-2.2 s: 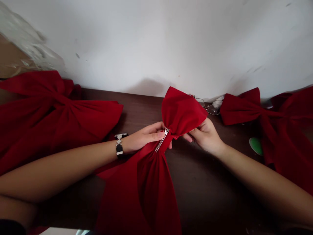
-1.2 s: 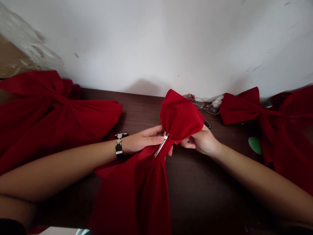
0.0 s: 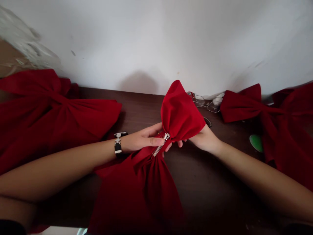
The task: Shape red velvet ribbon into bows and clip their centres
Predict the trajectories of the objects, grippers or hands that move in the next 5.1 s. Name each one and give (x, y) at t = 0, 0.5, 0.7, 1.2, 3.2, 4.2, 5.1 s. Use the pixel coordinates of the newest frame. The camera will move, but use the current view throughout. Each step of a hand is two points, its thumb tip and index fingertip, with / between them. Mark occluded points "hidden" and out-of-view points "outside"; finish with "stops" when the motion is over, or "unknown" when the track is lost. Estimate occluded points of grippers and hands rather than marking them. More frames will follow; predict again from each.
red velvet bow with metal clip: (163, 144) (162, 149) (160, 151) (160, 152) (160, 159) (167, 152) (172, 153)
left hand: (167, 141)/(180, 133) (171, 138)/(173, 141) (171, 136)/(173, 142) (172, 134)/(173, 141) (168, 133)/(172, 136) (165, 137)/(161, 138) (166, 140)/(165, 143)
right hand: (179, 132)/(183, 143) (174, 135)/(180, 146) (173, 138)/(181, 148) (175, 138)/(183, 148) (169, 134)/(163, 123) (174, 125)/(174, 127) (169, 140)/(168, 140)

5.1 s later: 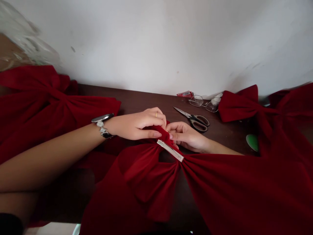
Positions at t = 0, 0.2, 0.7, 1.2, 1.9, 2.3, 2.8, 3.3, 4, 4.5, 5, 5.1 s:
red velvet bow with metal clip: (170, 149) (170, 153) (174, 132) (169, 130) (167, 138) stops
left hand: (164, 137)/(163, 140) (164, 140)/(163, 142) (162, 130)/(148, 133) (167, 130)/(176, 129) (169, 143)/(172, 139) (168, 143)/(172, 138) (167, 139)/(173, 134) (166, 141)/(171, 138) (168, 142)/(176, 141) (167, 142)/(171, 139) (167, 145)/(166, 136) (167, 144)/(167, 136)
right hand: (167, 137)/(166, 138) (167, 144)/(167, 143) (178, 116)/(180, 118) (175, 121)/(175, 121) (175, 135)/(174, 120) (176, 134)/(177, 120) (182, 129)/(181, 132) (179, 131)/(179, 133) (177, 134)/(179, 142) (175, 135)/(174, 128) (173, 143)/(167, 133) (173, 142)/(166, 135)

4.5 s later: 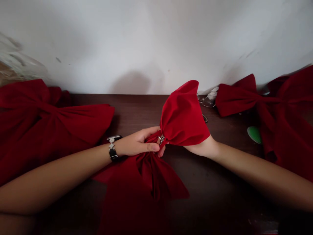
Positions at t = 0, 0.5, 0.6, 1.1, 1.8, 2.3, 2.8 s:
left hand: (161, 147)/(168, 142) (163, 150)/(162, 140) (163, 149)/(163, 139) (160, 147)/(159, 140) (159, 152)/(163, 144) (159, 149)/(163, 143) (160, 148)/(166, 141)
right hand: (171, 138)/(170, 130) (171, 145)/(163, 136) (170, 145)/(162, 138) (175, 138)/(173, 126) (174, 142)/(177, 131) (172, 139)/(177, 140) (171, 135)/(179, 143)

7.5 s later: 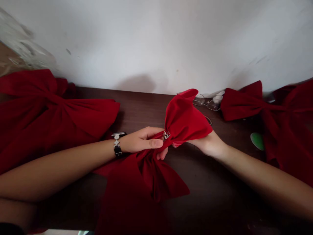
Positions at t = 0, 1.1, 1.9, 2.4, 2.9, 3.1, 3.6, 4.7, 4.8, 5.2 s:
left hand: (166, 144)/(171, 149) (165, 146)/(167, 138) (167, 151)/(167, 139) (167, 145)/(163, 136) (168, 145)/(164, 136) (168, 145)/(164, 137) (168, 145)/(163, 136) (168, 146)/(164, 137) (168, 147)/(164, 137) (169, 141)/(162, 129)
right hand: (175, 135)/(178, 138) (171, 141)/(171, 147) unknown

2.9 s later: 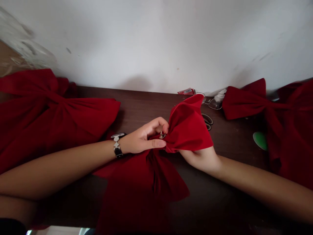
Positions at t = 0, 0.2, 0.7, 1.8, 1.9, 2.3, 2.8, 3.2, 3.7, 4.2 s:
red velvet bow with metal clip: (163, 142) (163, 142) (163, 142) (163, 142) (163, 142) (162, 138) (162, 135) (163, 132) (163, 138) (163, 136)
left hand: (167, 144)/(163, 135) (167, 144)/(163, 136) (167, 144)/(163, 135) (168, 145)/(164, 136) (168, 146)/(163, 136) (169, 140)/(162, 128) (166, 128)/(169, 135) (166, 132)/(166, 134) (168, 145)/(165, 134) (166, 140)/(164, 129)
right hand: (176, 141)/(172, 144) (176, 141)/(172, 146) (177, 140)/(173, 144) (176, 141)/(173, 147) (177, 142)/(173, 147) (177, 135)/(174, 139) (177, 131)/(172, 132) (178, 130)/(174, 130) unknown

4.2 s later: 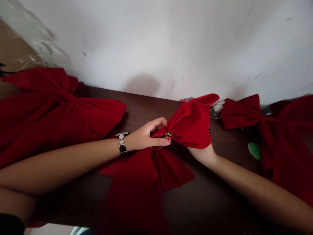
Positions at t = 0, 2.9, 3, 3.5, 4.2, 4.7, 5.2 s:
sewing needle with red thread: hidden (224, 135) (222, 135) (206, 136) (174, 138) (173, 141) (172, 142)
left hand: (170, 143)/(168, 132) (170, 151)/(172, 134) (170, 150)/(171, 135) (171, 140)/(170, 127) (169, 145)/(172, 134) (170, 146)/(172, 137) (170, 146)/(171, 137)
right hand: (175, 135)/(176, 126) (228, 133)/(233, 141) (217, 136)/(221, 143) (205, 129)/(201, 131) (179, 158)/(173, 148) (177, 161)/(173, 154) (176, 163)/(173, 157)

